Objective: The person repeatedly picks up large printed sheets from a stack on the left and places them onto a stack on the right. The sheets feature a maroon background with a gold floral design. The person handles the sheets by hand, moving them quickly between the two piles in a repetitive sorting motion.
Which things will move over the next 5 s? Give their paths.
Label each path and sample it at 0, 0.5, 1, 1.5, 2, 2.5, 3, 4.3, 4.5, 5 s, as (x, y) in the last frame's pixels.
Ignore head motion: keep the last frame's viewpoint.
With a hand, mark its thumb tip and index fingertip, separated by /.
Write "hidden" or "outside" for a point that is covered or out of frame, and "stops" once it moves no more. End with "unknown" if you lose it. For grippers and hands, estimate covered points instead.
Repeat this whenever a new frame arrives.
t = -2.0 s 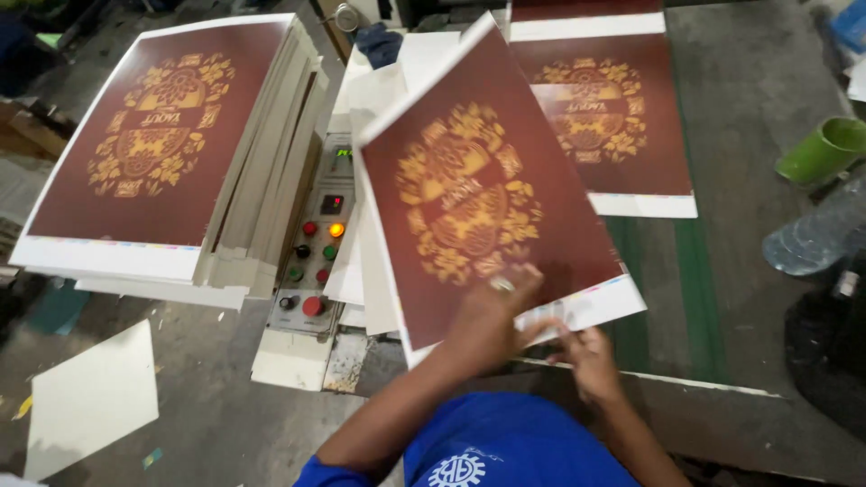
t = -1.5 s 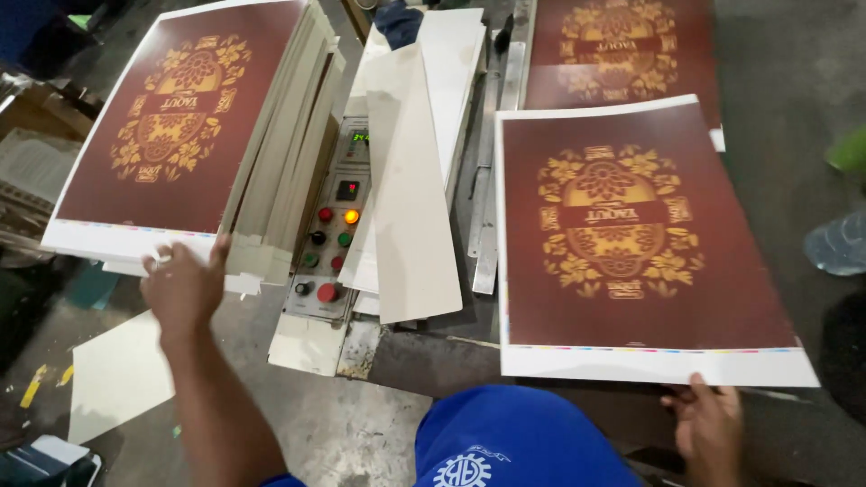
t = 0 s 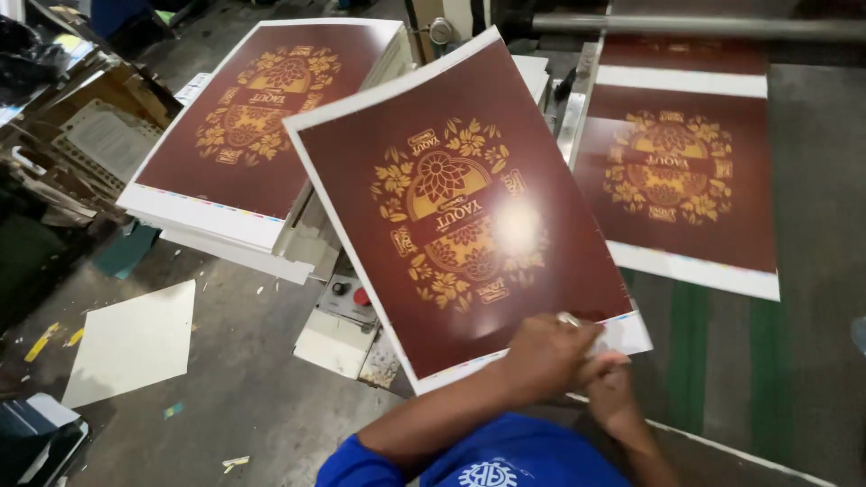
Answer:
maroon sheet with gold floral print: (453, 214) (625, 255) (683, 295) (678, 229) (693, 118) (693, 118) (693, 118) (693, 118) hidden hidden
maroon sheet with gold floral print: (267, 106) (267, 106) (282, 101) (302, 138) (450, 195) (548, 235) (675, 286) (708, 147) stops
maroon sheet with gold floral print: hidden hidden hidden (341, 86) (341, 86) (341, 86) (341, 86) (542, 228) (549, 234) (675, 265)
left hand: (610, 354)/(591, 333) (302, 203)/(265, 192) (262, 208)/(243, 218) (314, 201)/(304, 227) (585, 308)/(575, 304) (454, 259)/(448, 240) (286, 224)/(254, 235) (624, 346)/(605, 337) (550, 305)/(535, 280) (295, 228)/(253, 229)
right hand: (586, 370)/(592, 372) (703, 426)/(705, 416) (753, 480)/(761, 472) (721, 369)/(719, 361) (570, 376)/(575, 335) (643, 386)/(639, 378) (752, 464)/(758, 459) (562, 383)/(558, 382) (612, 383)/(604, 381) (746, 436)/(754, 433)

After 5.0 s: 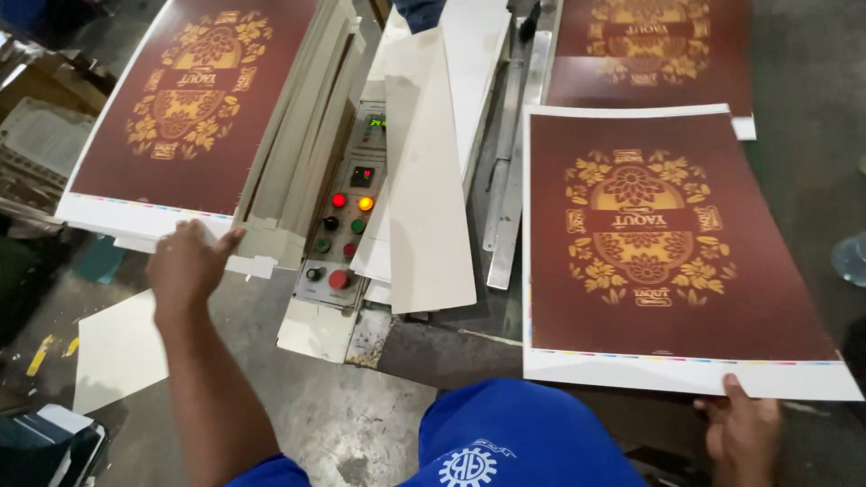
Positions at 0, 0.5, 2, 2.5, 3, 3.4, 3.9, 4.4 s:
maroon sheet with gold floral print: (639, 227) (663, 215) (668, 28) (668, 28) (668, 28) (668, 28) hidden hidden
maroon sheet with gold floral print: (196, 84) (222, 86) (618, 220) (660, 233) (653, 163) (673, 133) stops
maroon sheet with gold floral print: hidden hidden (202, 80) (203, 89) (232, 137) (377, 195) (550, 215) (664, 233)
left hand: (241, 229)/(196, 236) (186, 208)/(174, 222) (263, 212)/(219, 205) (187, 212)/(173, 231) (312, 228)/(304, 245) (552, 292)/(536, 297) (404, 234)/(402, 234) (227, 232)/(194, 247)
right hand: (728, 374)/(735, 369) (696, 359)/(701, 349) (707, 375)/(711, 365) (721, 391)/(727, 384) (693, 296)/(700, 287) (561, 341)/(559, 308) (652, 349)/(652, 340) (741, 398)/(750, 387)

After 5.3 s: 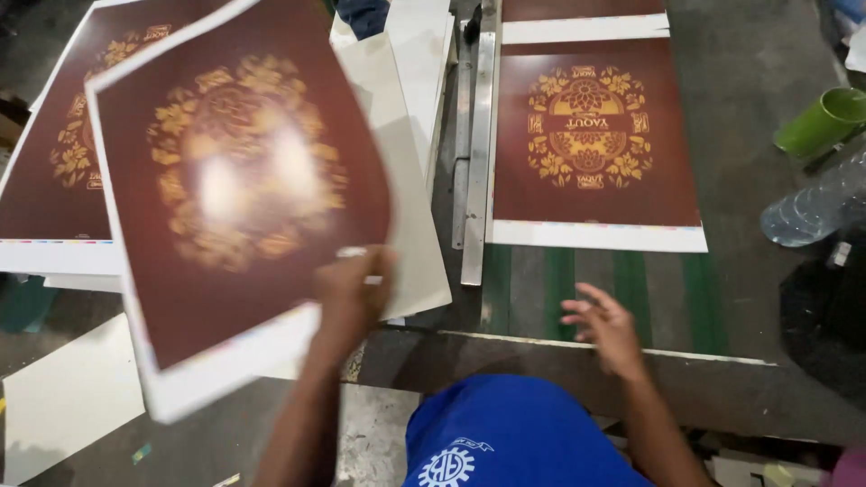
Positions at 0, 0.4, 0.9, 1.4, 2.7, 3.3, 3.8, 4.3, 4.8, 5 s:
maroon sheet with gold floral print: (244, 162) (389, 197) (543, 204) (594, 208) (551, 53) (551, 53) (551, 53) hidden hidden hidden
maroon sheet with gold floral print: (74, 122) (74, 122) (74, 122) (137, 125) (466, 205) (569, 207) (587, 174) (570, 101) stops
maroon sheet with gold floral print: hidden hidden hidden hidden (114, 129) (114, 129) (129, 139) (120, 159) (331, 191) (423, 173)
left hand: (388, 260)/(388, 261) (552, 304)/(529, 289) (229, 233)/(183, 228) (143, 248)/(138, 268) (378, 250)/(374, 238) (156, 254)/(91, 255) (178, 275)/(166, 296) (157, 279)/(152, 301) (527, 288)/(505, 297) (492, 304)/(479, 274)
right hand: (582, 305)/(581, 286) (528, 322)/(522, 321) (652, 334)/(653, 326) (674, 344)/(679, 335) (593, 321)/(590, 314) (685, 344)/(689, 336) (654, 306)/(658, 297) (631, 270)/(642, 254) (498, 335)/(489, 322) (564, 303)/(559, 300)

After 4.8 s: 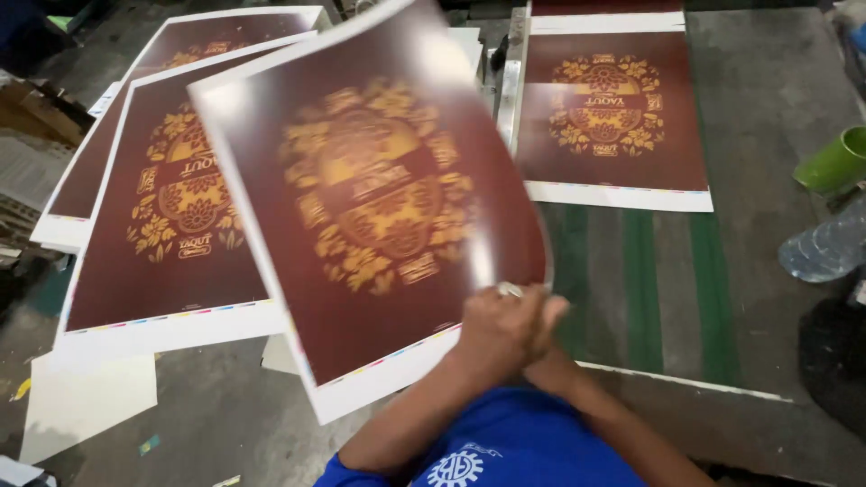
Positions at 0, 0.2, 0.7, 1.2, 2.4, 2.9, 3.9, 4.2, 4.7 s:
maroon sheet with gold floral print: (379, 185) (465, 180) (643, 232) (622, 200) (614, 75) (614, 75) (614, 75) hidden hidden
maroon sheet with gold floral print: (185, 180) (185, 180) (227, 162) (241, 171) (558, 214) (620, 235) (621, 116) stops
maroon sheet with gold floral print: hidden hidden hidden hidden (226, 174) (240, 171) (347, 161) (440, 179) (603, 239)
maroon sheet with gold floral print: hidden hidden hidden hidden hidden hidden (230, 181) (230, 181) (252, 173)
left hand: (551, 302)/(528, 309) (515, 313)/(506, 282) (283, 323)/(267, 293) (319, 302)/(308, 290) (428, 307)/(417, 285) (296, 289)/(292, 276) (454, 286)/(455, 266) (539, 348)/(535, 305) (357, 320)/(325, 271)
right hand: (513, 351)/(505, 336) (582, 329)/(578, 325) (702, 378)/(706, 371) (666, 322)/(668, 315) (662, 353)/(657, 348) (726, 390)/(731, 380) (567, 303)/(563, 276) (578, 298)/(573, 288) (711, 385)/(718, 373)

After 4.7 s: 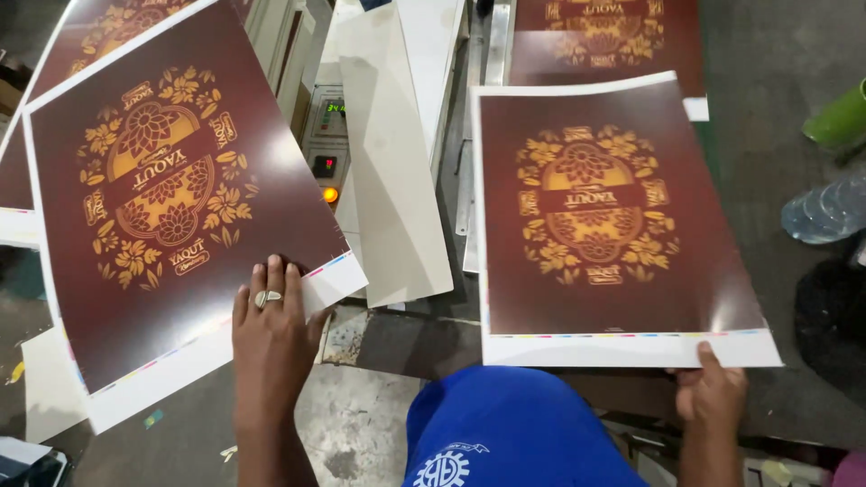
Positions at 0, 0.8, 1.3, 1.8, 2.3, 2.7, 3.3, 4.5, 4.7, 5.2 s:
maroon sheet with gold floral print: (591, 206) (606, 135) (616, 20) (616, 20) (616, 20) (616, 20) (616, 20) hidden hidden hidden
maroon sheet with gold floral print: (165, 176) (137, 187) (256, 165) (527, 151) (626, 213) (611, 177) outside stops
maroon sheet with gold floral print: hidden (295, 207) (295, 207) (295, 207) (171, 181) (165, 182) (357, 155) (605, 206) (626, 210) (612, 126)
maroon sheet with gold floral print: (108, 27) (108, 27) (108, 27) (108, 27) (108, 27) (108, 27) (108, 27) (137, 75) (147, 105) (139, 176)
left hand: (333, 313)/(291, 264) (254, 279)/(250, 270) (489, 288)/(485, 267) (393, 308)/(366, 264) (277, 288)/(278, 274) (290, 313)/(283, 282) (497, 315)/(498, 284) (135, 209)/(138, 224) (174, 222)/(172, 258) (287, 252)/(282, 275)
right hand: (700, 343)/(708, 331) (686, 261)/(684, 254) (546, 291)/(537, 261) (657, 297)/(657, 287) (730, 366)/(736, 356) (708, 309)/(713, 297) (562, 303)/(559, 276) unknown

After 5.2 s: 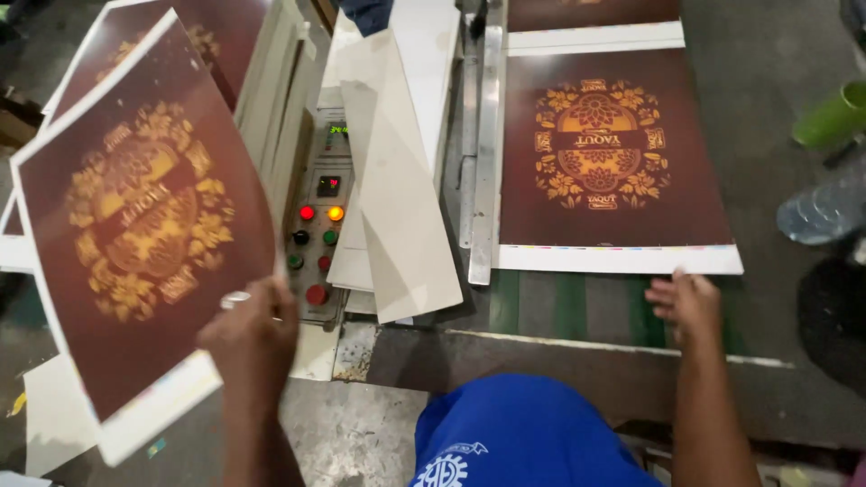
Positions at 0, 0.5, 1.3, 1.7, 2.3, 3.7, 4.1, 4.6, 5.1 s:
maroon sheet with gold floral print: (599, 146) (536, 112) (536, 112) (536, 112) (536, 112) hidden hidden hidden hidden
maroon sheet with gold floral print: (146, 214) (203, 274) (262, 313) (257, 276) (375, 194) outside outside outside hidden
maroon sheet with gold floral print: (122, 47) (122, 47) (122, 47) (122, 47) (122, 47) (128, 87) (348, 41) (607, 91) (601, 50)
maroon sheet with gold floral print: hidden hidden hidden hidden hidden hidden (146, 118) (146, 118) (167, 109)
left hand: (288, 279)/(283, 302) (453, 271)/(435, 262) (268, 147)/(232, 113) (208, 141)/(161, 123) (192, 123)/(153, 116) (106, 214)/(96, 238) (440, 219)/(442, 211) (253, 209)/(178, 186) (242, 252)/(204, 240)
right hand: (676, 272)/(668, 276) (471, 278)/(463, 274) (492, 295)/(486, 298) (499, 279)/(493, 278) (569, 285)/(563, 288) (604, 193)/(614, 181) (440, 290)/(435, 239) (658, 235)/(655, 232) (658, 149)/(651, 150)

